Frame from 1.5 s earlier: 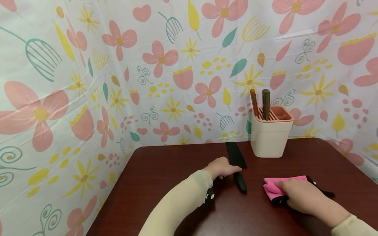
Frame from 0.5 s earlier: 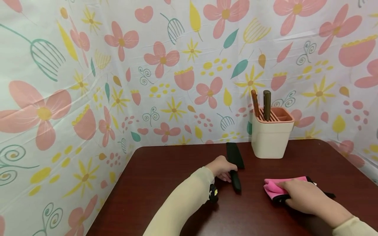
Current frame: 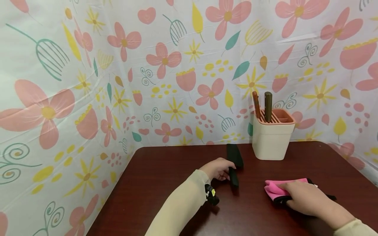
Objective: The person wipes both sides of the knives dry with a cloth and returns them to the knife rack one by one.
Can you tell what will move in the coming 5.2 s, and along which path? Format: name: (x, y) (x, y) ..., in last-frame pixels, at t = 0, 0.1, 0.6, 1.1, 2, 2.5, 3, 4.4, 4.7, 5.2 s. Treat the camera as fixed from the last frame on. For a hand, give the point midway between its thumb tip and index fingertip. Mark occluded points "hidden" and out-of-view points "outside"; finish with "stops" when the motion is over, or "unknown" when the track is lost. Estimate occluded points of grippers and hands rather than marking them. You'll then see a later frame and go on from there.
black kitchen knife: (234, 164) (234, 163) (233, 160) (231, 159) (222, 153) (217, 150) (215, 154) stops
pink cloth with black trim: (286, 189) (285, 189) (285, 189) (281, 188) (234, 124) (209, 122) (207, 126) (208, 150) (208, 153) (212, 155)
left hand: (241, 169) (241, 168) (241, 165) (238, 162) (227, 158) (224, 157) (221, 158) (221, 161) stops
right hand: (284, 193) (284, 192) (284, 192) (289, 186) (242, 123) (217, 121) (213, 125) (212, 150) (216, 152) (219, 156)

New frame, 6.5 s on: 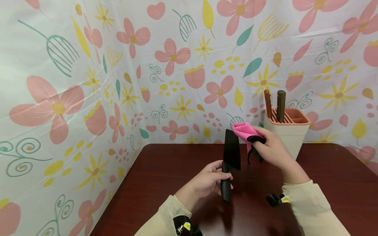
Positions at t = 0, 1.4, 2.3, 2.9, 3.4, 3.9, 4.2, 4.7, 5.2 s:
black kitchen knife: (230, 163) (229, 165) (224, 160) (222, 158) (221, 158) (222, 159) (222, 158) (225, 160) (225, 161)
pink cloth with black trim: (247, 135) (233, 148) (225, 155) (224, 156) (224, 158) (227, 161) (231, 160) (234, 130) (226, 121)
left hand: (238, 170) (239, 171) (233, 166) (231, 165) (230, 164) (231, 165) (230, 163) (233, 166) (233, 165)
right hand: (256, 133) (241, 147) (232, 155) (231, 157) (231, 160) (233, 161) (238, 157) (239, 128) (232, 121)

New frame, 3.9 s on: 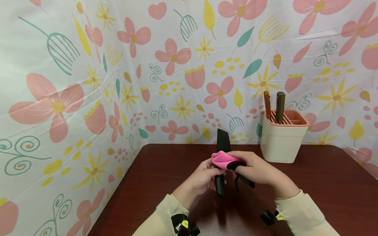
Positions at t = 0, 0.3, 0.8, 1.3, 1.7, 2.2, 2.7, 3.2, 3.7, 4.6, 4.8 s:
pink cloth with black trim: (227, 161) (231, 160) (234, 131) (226, 122) (219, 132) (220, 134) (220, 139) (219, 143) (219, 148) (221, 157) (223, 158)
right hand: (233, 162) (238, 158) (240, 128) (232, 121) (227, 130) (227, 134) (227, 138) (226, 144) (226, 148) (229, 157) (229, 158)

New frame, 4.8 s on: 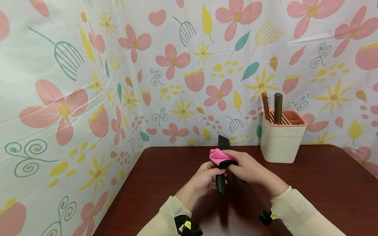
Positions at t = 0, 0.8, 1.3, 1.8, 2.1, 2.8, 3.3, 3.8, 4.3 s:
black kitchen knife: (223, 163) (224, 161) (222, 155) (222, 154) (223, 156) (221, 159) (219, 159) (220, 159) (223, 157)
pink cloth with black trim: (223, 158) (227, 161) (226, 162) (219, 170) (221, 172) (222, 183) (222, 191) (227, 199) (226, 166)
left hand: (232, 167) (232, 167) (229, 162) (229, 163) (231, 162) (225, 161) (225, 162) (225, 161) (230, 165)
right hand: (229, 158) (233, 162) (234, 161) (225, 167) (227, 171) (233, 183) (233, 191) (236, 196) (234, 164)

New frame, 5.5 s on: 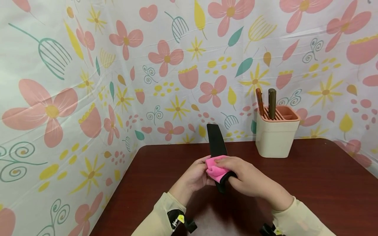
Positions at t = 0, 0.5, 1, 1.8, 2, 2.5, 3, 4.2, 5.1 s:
black kitchen knife: (219, 153) (219, 155) (216, 155) (212, 155) (213, 154) (207, 151) (204, 151) (198, 147) (201, 149)
pink cloth with black trim: (219, 170) (219, 176) (217, 184) (220, 189) (220, 190) (226, 195) (228, 193) (228, 190) (217, 130)
left hand: (224, 160) (224, 160) (220, 158) (219, 159) (220, 158) (212, 156) (209, 157) (212, 156) (214, 156)
right hand: (226, 171) (227, 177) (226, 186) (229, 189) (229, 190) (231, 194) (234, 191) (237, 189) (223, 126)

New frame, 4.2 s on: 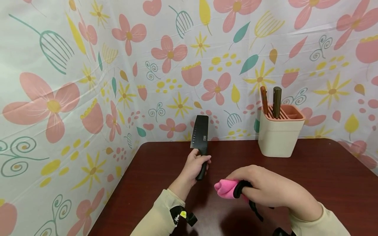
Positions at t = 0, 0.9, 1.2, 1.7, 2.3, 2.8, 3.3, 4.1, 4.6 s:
pink cloth with black trim: (232, 189) (220, 128) (212, 115) (208, 120) (206, 125) (202, 133) (199, 140) (198, 146) (202, 146)
left hand: (214, 154) (217, 155) (218, 157) (221, 158) (221, 158) (218, 157) stops
right hand: (241, 189) (227, 124) (218, 112) (213, 119) (213, 124) (209, 132) (206, 138) (205, 146) (210, 145)

